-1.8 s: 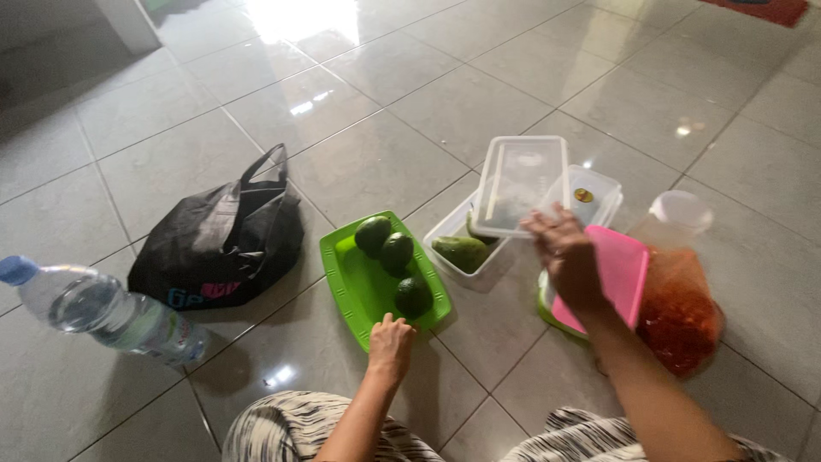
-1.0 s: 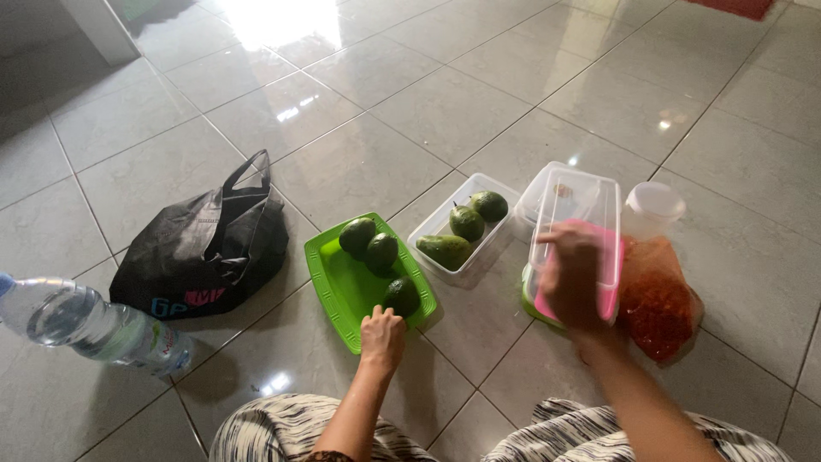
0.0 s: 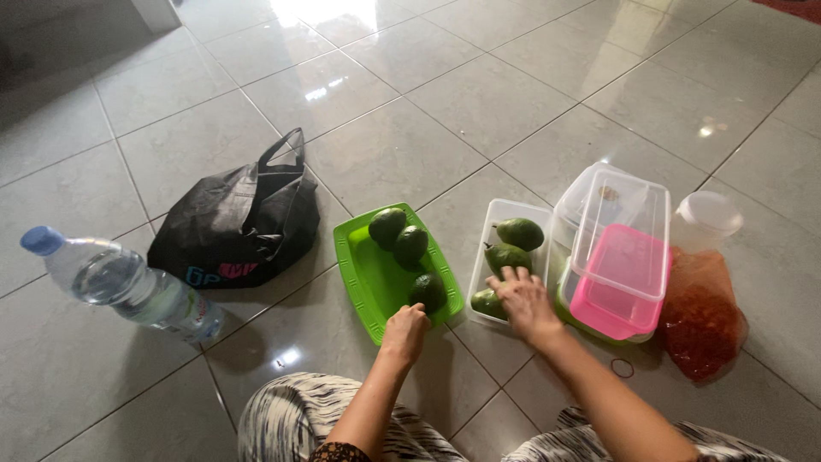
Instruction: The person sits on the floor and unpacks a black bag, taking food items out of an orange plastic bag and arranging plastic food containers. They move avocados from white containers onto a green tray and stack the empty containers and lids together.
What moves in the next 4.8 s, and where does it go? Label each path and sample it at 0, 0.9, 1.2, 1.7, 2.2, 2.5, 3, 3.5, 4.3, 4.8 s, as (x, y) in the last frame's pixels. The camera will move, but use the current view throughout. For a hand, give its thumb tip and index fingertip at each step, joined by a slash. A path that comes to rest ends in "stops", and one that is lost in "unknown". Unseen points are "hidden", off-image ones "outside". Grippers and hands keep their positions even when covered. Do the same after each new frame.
large elongated avocado: (489, 303) (475, 258) (391, 254) (359, 240) stops
round green avocado: (508, 258) (508, 258) (508, 258) (508, 258) (508, 258) (506, 258) (503, 258) (407, 266) (403, 301) (405, 316)
left hand: (416, 327)/(422, 331) (423, 300)/(427, 299) (389, 276)/(373, 263) (400, 279)/(359, 258) (401, 285)/(368, 260) (402, 290)/(373, 262) (403, 303)/(388, 276) (418, 295)/(389, 254) (408, 323)/(405, 289) (402, 292)/(409, 290)
right hand: (517, 294)/(493, 278) (481, 288)/(467, 236) (405, 283)/(385, 233) (361, 260)/(358, 261) (382, 253)/(357, 236) (482, 239)/(491, 222) (494, 279)/(519, 242) (403, 287)/(419, 251) (506, 250)/(521, 212) (513, 258)/(516, 223)

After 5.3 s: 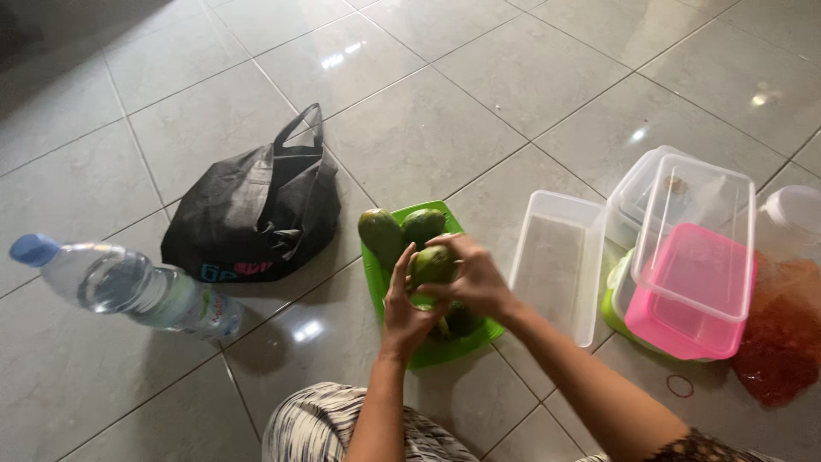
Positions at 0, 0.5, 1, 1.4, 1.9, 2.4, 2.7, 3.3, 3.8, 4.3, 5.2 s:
long clear plastic lid: (695, 237) (695, 237) (695, 237) (695, 237) (695, 237) (691, 239) (688, 240) (555, 263) (550, 273) (535, 283) (560, 263)
long clear plastic container: (557, 268) (557, 268) (557, 268) (557, 268) (557, 268) (571, 290) (565, 302) (556, 288) (552, 293) (533, 294) (556, 271)
green avocado with stem: (432, 266) (415, 288) stops
left hand: (448, 297)/(415, 249) (417, 303)/(410, 265) (415, 296)/(412, 262) (420, 289)/(411, 261) (503, 352)/(510, 332) (539, 354)/(540, 350) (537, 370)/(532, 371) (518, 343)/(521, 338) (521, 343)/(519, 327) (516, 341)/(499, 325) (517, 311)/(502, 295)
right hand: (424, 292)/(432, 244) (485, 333)/(447, 291) (456, 337)/(480, 298) (467, 309)/(477, 274) (617, 271)/(618, 249) (623, 277)/(694, 243) (615, 276)/(703, 249) (519, 327)/(562, 255) (520, 355)/(551, 294) (544, 354)/(559, 290) (660, 221)/(676, 206)

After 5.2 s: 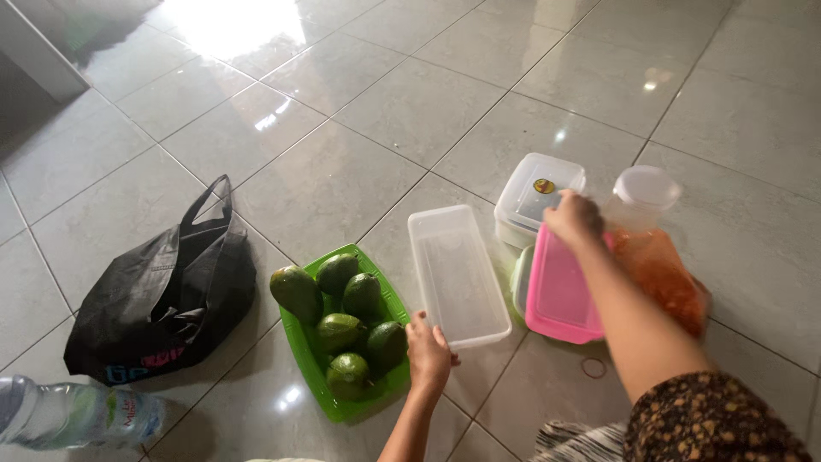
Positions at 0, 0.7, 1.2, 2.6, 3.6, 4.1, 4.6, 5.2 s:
long clear plastic lid: (458, 273) (460, 221) (456, 218) (499, 211) (512, 204) stops
long clear plastic container: (459, 281) (461, 229) (457, 227) (499, 221) (512, 215) stops
clear lid with yellow sticker: (543, 187) (515, 166) (497, 220) (497, 220) (497, 220) (497, 220) (497, 220) (505, 192)
deep translucent white container: (531, 214) (531, 214) (541, 196) (499, 122) (440, 286) (453, 307) stops
translucent white lid: hidden (543, 202) (544, 188) (500, 108) (442, 276) (454, 299) stops
dark green avocado: hidden hidden hidden (486, 141) (435, 306) (461, 329) stops
dark green avocado: hidden hidden (558, 195) (519, 111) (445, 274) (457, 288) stops
left hand: (438, 327)/(423, 314) (433, 268)/(424, 257) (428, 267)/(420, 257) (445, 241)/(439, 223) (417, 306)/(404, 297) (447, 348)/(430, 330) (428, 339)/(434, 285) (438, 317)/(432, 275)
right hand: (550, 213)/(562, 196) (540, 191)/(544, 166) (496, 214)/(504, 195) (535, 130)/(533, 150) (473, 283)/(469, 289) (493, 299)/(493, 295) (489, 274)/(454, 237) (536, 168)/(545, 163)

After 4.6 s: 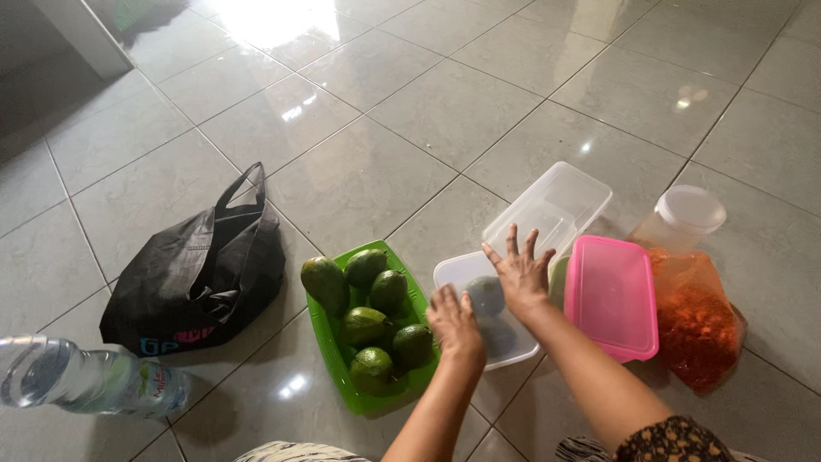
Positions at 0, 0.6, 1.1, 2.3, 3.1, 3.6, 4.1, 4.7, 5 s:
clear lid with yellow sticker: (536, 231) (540, 200) (553, 218) (553, 211) stops
deep translucent white container: (488, 314) (486, 313) (486, 313) (483, 317) (485, 312) (484, 320) (487, 316) (472, 310) (468, 311)
translucent white lid: (486, 307) (485, 305) (486, 307) (482, 307) (482, 303) (497, 284) (613, 288) (624, 300) (624, 300)
dark green avocado: (494, 336) (494, 336) (494, 336) (494, 336) (494, 336) (494, 336) (494, 336) (475, 334) (473, 332)
left hand: (452, 342)/(461, 288) (462, 321)/(458, 278) (460, 312)/(461, 279) (467, 345)/(427, 297) (470, 342)/(434, 295) (436, 311)/(427, 310) (461, 353)/(437, 296) (465, 349)/(444, 299) (467, 353)/(448, 300)
right hand: (517, 282)/(485, 242) (577, 178)/(586, 174) (520, 243)/(524, 222) (480, 323)/(470, 287) (507, 293)/(493, 240) (522, 231)/(504, 202) (654, 254)/(654, 226) (475, 348)/(497, 312) (469, 356)/(496, 308)

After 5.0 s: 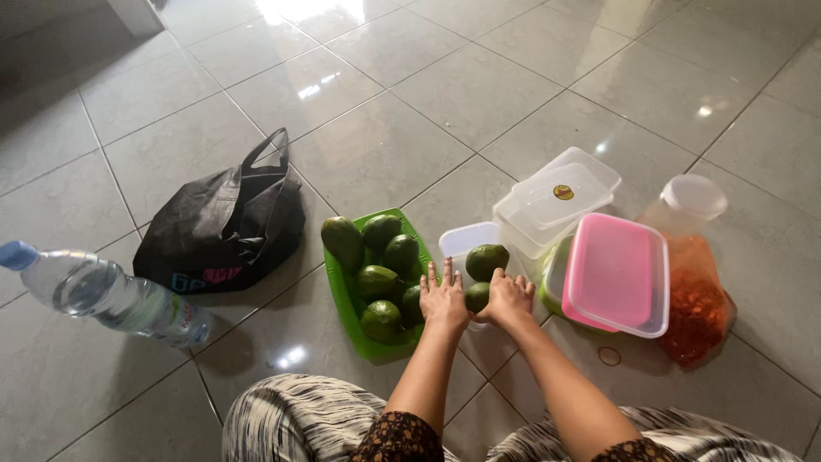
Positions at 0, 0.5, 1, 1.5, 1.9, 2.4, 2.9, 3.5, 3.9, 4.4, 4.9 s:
deep translucent white container: (477, 272) (477, 286) (472, 267) (473, 267) (493, 279) stops
dark green avocado: (478, 296) (445, 244) (366, 236) stops
dark green avocado: (486, 262) (486, 262) (486, 262) (486, 262) (484, 275) (482, 293) (480, 265) (409, 255) (416, 257) (418, 256) (404, 258)
left hand: (470, 317)/(456, 268) (471, 313)/(462, 273) (469, 293)/(456, 272) (465, 308)/(462, 268) (455, 321)/(463, 292) (466, 330)/(471, 301) (446, 302)/(456, 269) (374, 280)/(358, 262) (413, 287)/(355, 266) (395, 273)/(358, 257) (390, 287)/(382, 270)
right hand: (472, 320)/(500, 279) (444, 272)/(460, 222) (378, 259)/(371, 218) (391, 241)/(380, 210) (468, 286)/(467, 261) (494, 327)/(475, 288) (485, 243)/(476, 251) (416, 233)/(418, 247) (425, 236)/(437, 248) (428, 235)/(435, 250) (410, 241)/(423, 253)

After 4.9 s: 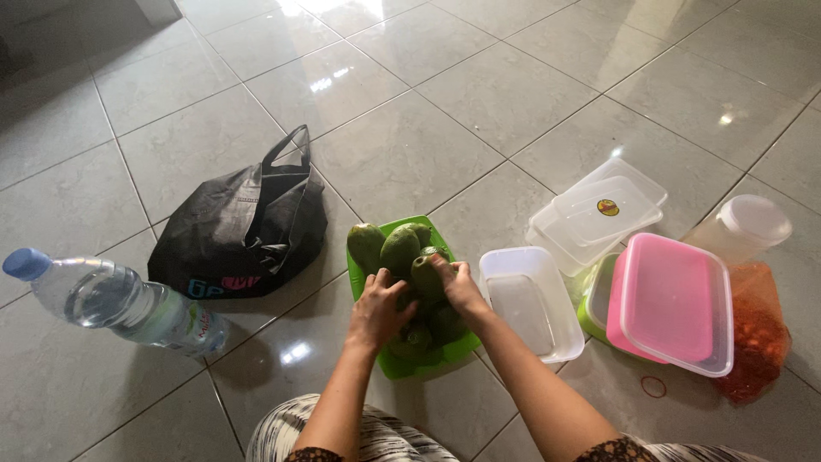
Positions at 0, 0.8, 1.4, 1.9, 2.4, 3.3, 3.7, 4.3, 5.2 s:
green avocado with stem: (398, 296) (385, 290) (381, 290) (384, 298) stops
deep translucent white container: (531, 305) (531, 305) (531, 305) (529, 309) (530, 313) (531, 326) (528, 327) (530, 329) (526, 312)
translucent white lid: (677, 303) (677, 303) (677, 303) (677, 303) (674, 298) (530, 313) (524, 313) (525, 315) (521, 302)
dark green avocado: (430, 275) (419, 285) stops
left hand: (414, 306)/(407, 288) (396, 292)/(384, 273) (389, 287)/(376, 262) (497, 329)/(491, 293) (482, 330)/(483, 284) (494, 324)/(497, 311) (484, 305)/(482, 303) (488, 315)/(478, 294) (494, 315)/(474, 282)
right hand: (436, 257)/(447, 267) (422, 272)/(438, 268) (483, 262)/(477, 254) (543, 313)/(549, 288) (606, 311)/(623, 270) (505, 325)/(503, 299) (528, 323)/(547, 297) (540, 318)/(561, 292) (516, 309)/(546, 272)

